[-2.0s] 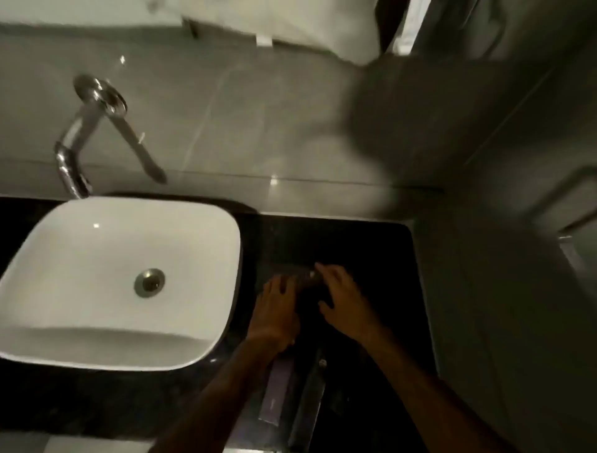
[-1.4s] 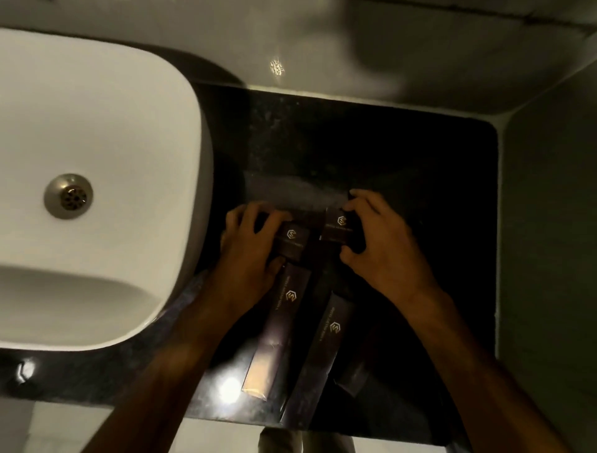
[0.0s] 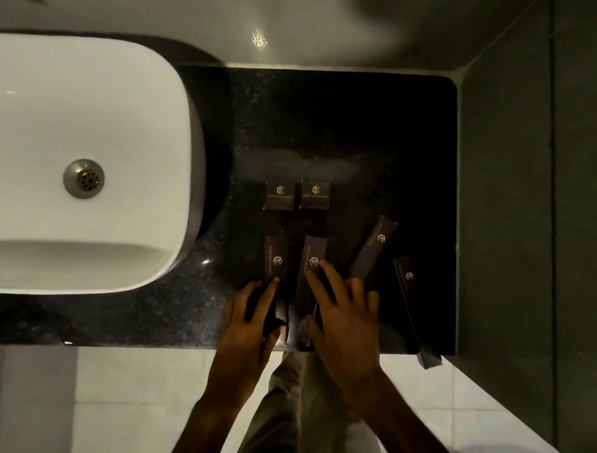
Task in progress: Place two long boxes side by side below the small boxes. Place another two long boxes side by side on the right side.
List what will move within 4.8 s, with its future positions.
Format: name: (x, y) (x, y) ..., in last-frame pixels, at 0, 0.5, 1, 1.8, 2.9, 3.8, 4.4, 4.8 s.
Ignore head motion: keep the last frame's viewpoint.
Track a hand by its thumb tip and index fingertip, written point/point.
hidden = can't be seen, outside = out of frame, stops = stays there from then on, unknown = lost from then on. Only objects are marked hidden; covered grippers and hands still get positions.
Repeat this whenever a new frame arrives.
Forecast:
long narrow brown box: (368, 259) (368, 259) (365, 261) (379, 302) (376, 293) stops
long narrow brown box: (417, 312) (417, 312) (417, 308) (411, 305) (411, 299) (412, 286) stops
small dark bottle: hidden hidden (396, 171) (396, 171) (396, 171) (396, 171) (411, 204) (409, 201)
left hand: (282, 331)/(272, 286) (283, 333)/(271, 288) (384, 299)/(371, 252) (381, 313)/(379, 266) (377, 314)/(380, 267) (376, 223)/(364, 179) (378, 209)/(375, 186) (381, 210)/(378, 186)
right hand: (307, 330)/(314, 280) (310, 325)/(313, 273) (402, 328)/(436, 294) (411, 324)/(417, 289) (409, 318)/(419, 284) (402, 192)/(420, 155) (404, 209)/(411, 192) (402, 206)/(411, 188)

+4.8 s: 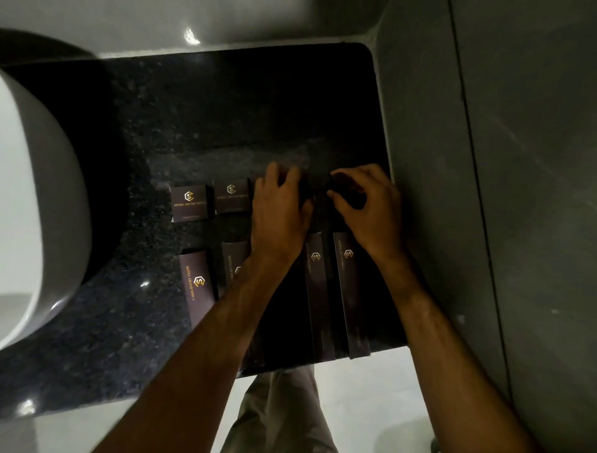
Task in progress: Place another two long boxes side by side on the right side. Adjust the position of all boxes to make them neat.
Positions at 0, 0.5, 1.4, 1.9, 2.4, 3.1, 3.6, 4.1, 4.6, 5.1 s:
long brown box: (201, 301) (201, 301) (201, 314) stops
long brown box: (236, 263) (236, 263) (244, 306) stops
left hand: (310, 201)/(302, 174) (181, 308)/(169, 275) (201, 338)/(180, 281) (195, 233)/(181, 175) (189, 227)/(178, 181) (190, 229)/(177, 182) (188, 322)/(164, 269) (200, 378)/(188, 313) (231, 343)/(215, 295) (331, 341)/(319, 280)
right hand: (332, 192)/(339, 171) (262, 332)/(261, 284) (250, 339)/(249, 289) (234, 223)/(232, 175) (239, 221)/(235, 177) (237, 218)/(232, 176) (237, 320)/(238, 263) (251, 346)/(252, 293) (322, 334)/(329, 288) (359, 330)/(362, 283)

